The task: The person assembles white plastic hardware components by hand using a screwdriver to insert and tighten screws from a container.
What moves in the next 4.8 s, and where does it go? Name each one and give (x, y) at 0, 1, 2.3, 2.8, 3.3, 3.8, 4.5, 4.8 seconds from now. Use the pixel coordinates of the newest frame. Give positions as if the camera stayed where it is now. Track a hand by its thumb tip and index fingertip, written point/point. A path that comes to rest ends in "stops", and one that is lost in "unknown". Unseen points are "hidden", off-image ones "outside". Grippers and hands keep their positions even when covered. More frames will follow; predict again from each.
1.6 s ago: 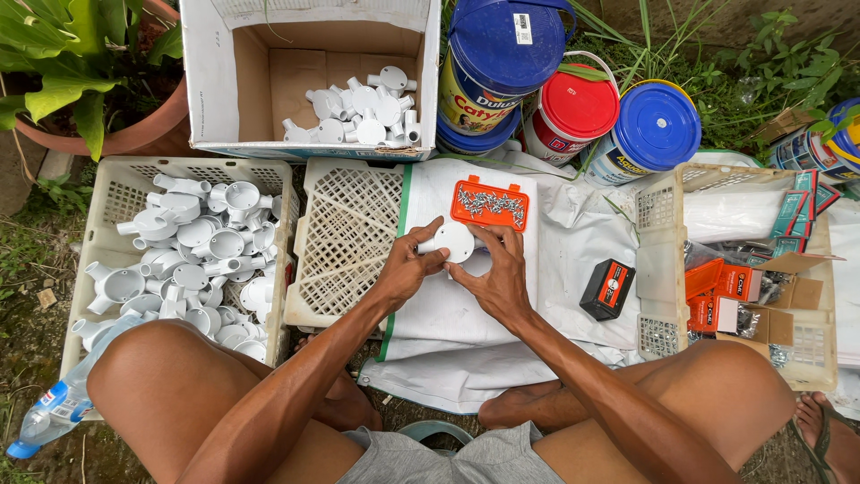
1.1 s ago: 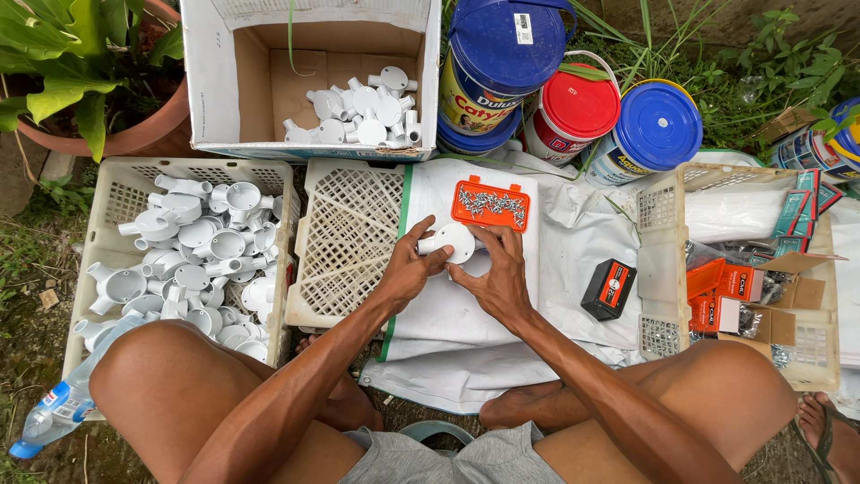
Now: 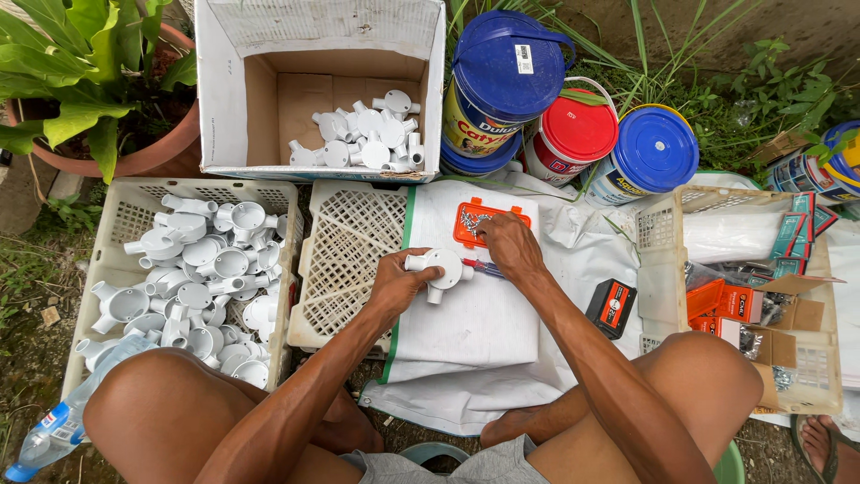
white plastic junction box with round lid: (441, 269) (449, 270) (445, 271) (439, 271) (440, 271) (442, 261) (434, 249) (444, 254)
left hand: (442, 273)/(433, 254) (450, 275)/(442, 255) (456, 276)/(445, 258) (454, 278)/(444, 260) (453, 276)/(443, 259) (446, 270)/(437, 249) (439, 259)/(427, 237) (450, 265)/(439, 243)
right hand: (486, 237)/(480, 234) (469, 249)/(465, 246) (458, 261)/(452, 253) (454, 264)/(449, 259) (453, 261)/(453, 258) (491, 272)/(493, 260) (511, 283)/(510, 268) (512, 285)/(510, 271)

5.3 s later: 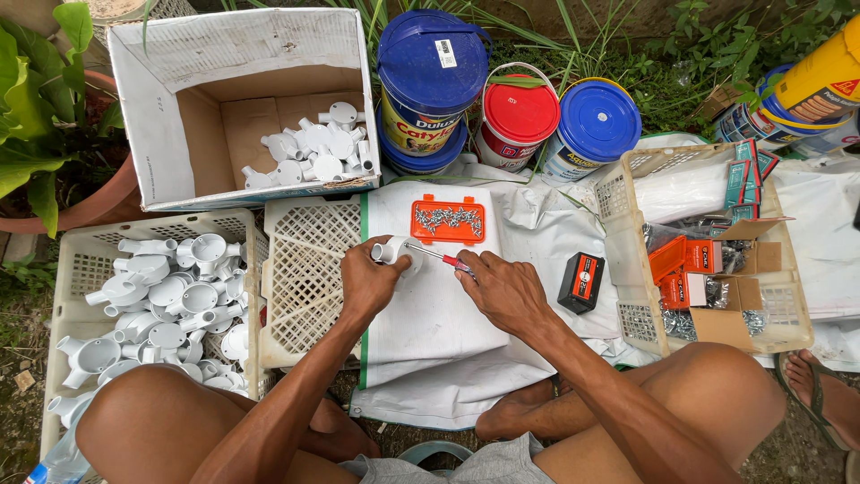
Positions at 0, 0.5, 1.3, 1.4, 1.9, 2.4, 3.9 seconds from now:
left hand: (408, 260)/(396, 243) (410, 264)/(397, 248) (405, 265)/(395, 237) (404, 264)/(393, 235) (399, 263)/(383, 236) (401, 264)/(389, 234) (393, 259)/(377, 233)
right hand: (463, 271)/(461, 258) (464, 271)/(461, 257) (458, 270)/(454, 296) (454, 273)/(459, 283) (449, 270)/(464, 260) (448, 263)/(459, 281) (441, 269)/(447, 266)

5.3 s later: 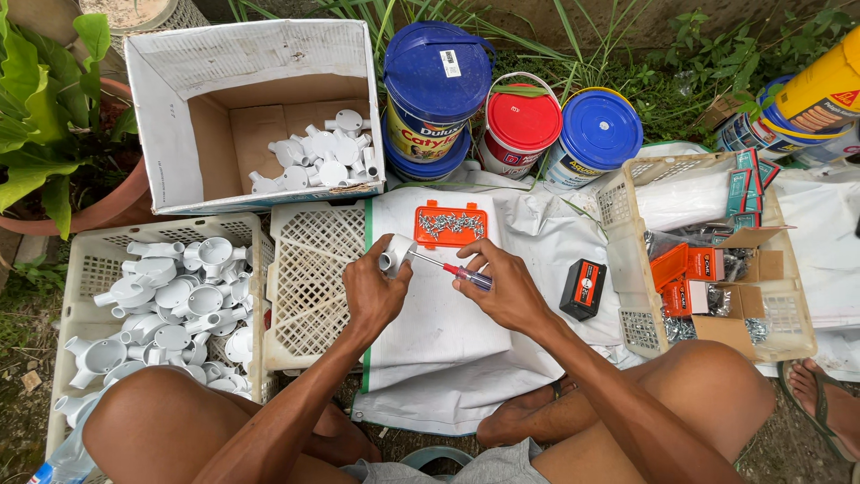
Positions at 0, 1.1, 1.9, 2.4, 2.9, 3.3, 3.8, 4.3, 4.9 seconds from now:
screwdriver with red and blue handle: (450, 269) (444, 263) (442, 262) (436, 266) (447, 245) (447, 226) (422, 219) (422, 224) (430, 253)
left hand: (406, 265)/(392, 238) (405, 265)/(387, 238) (403, 265)/(386, 240) (397, 269)/(382, 243) (391, 255)/(375, 233) (397, 254)/(378, 252) (396, 262)/(379, 258) (399, 265)/(384, 259) (414, 265)/(397, 249)
right hand: (459, 284)/(459, 255) (449, 272)/(453, 259) (446, 270)/(449, 261) (439, 272)/(440, 266) (446, 260)/(451, 245) (454, 237)/(452, 229) (434, 234)/(440, 233) (441, 236)/(436, 228) (426, 272)/(430, 262)

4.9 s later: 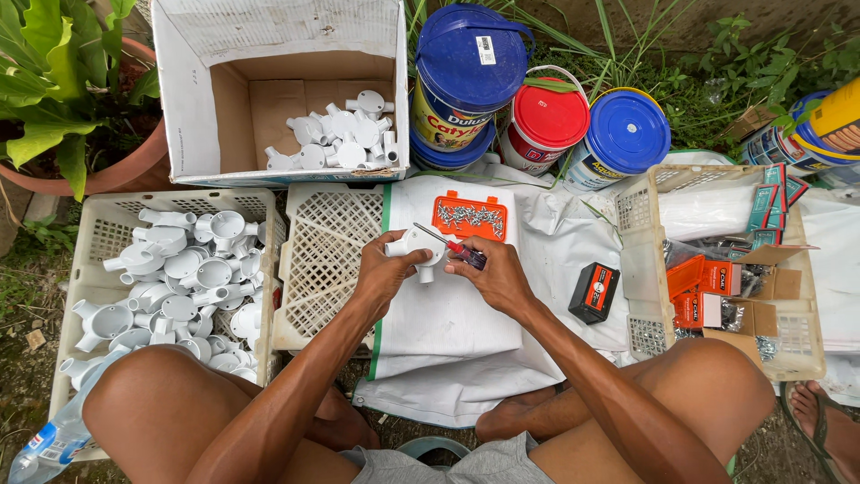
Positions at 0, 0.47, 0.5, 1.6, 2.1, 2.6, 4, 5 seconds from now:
screwdriver with red and blue handle: (453, 246) (456, 247) (455, 247) (447, 251) (445, 257) (443, 257) (474, 261) (462, 264)
right hand: (447, 265)/(452, 256) (448, 268)/(456, 260) (447, 268)/(455, 260) (442, 263)/(446, 255) (444, 265)/(440, 255) (444, 266)/(446, 264) (480, 262)/(480, 257) (467, 273)/(480, 263)

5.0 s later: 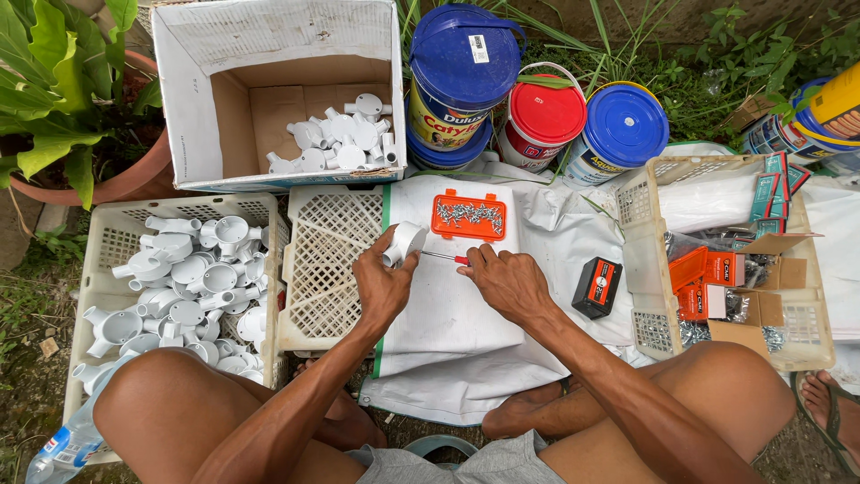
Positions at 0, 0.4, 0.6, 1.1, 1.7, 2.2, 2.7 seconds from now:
screwdriver with red and blue handle: (460, 259) (461, 271) (461, 263) (453, 255) (450, 249) stops
left hand: (417, 256)/(400, 230) (422, 258)/(407, 229) (417, 254)/(395, 227) (414, 251)/(401, 232) (409, 245)/(393, 223) stops
right hand: (465, 269)/(478, 259) (459, 261)/(464, 294) (472, 276)/(478, 264) (465, 259)/(457, 253) (462, 252)/(455, 241) (461, 248)/(462, 243) (456, 249)/(465, 246)

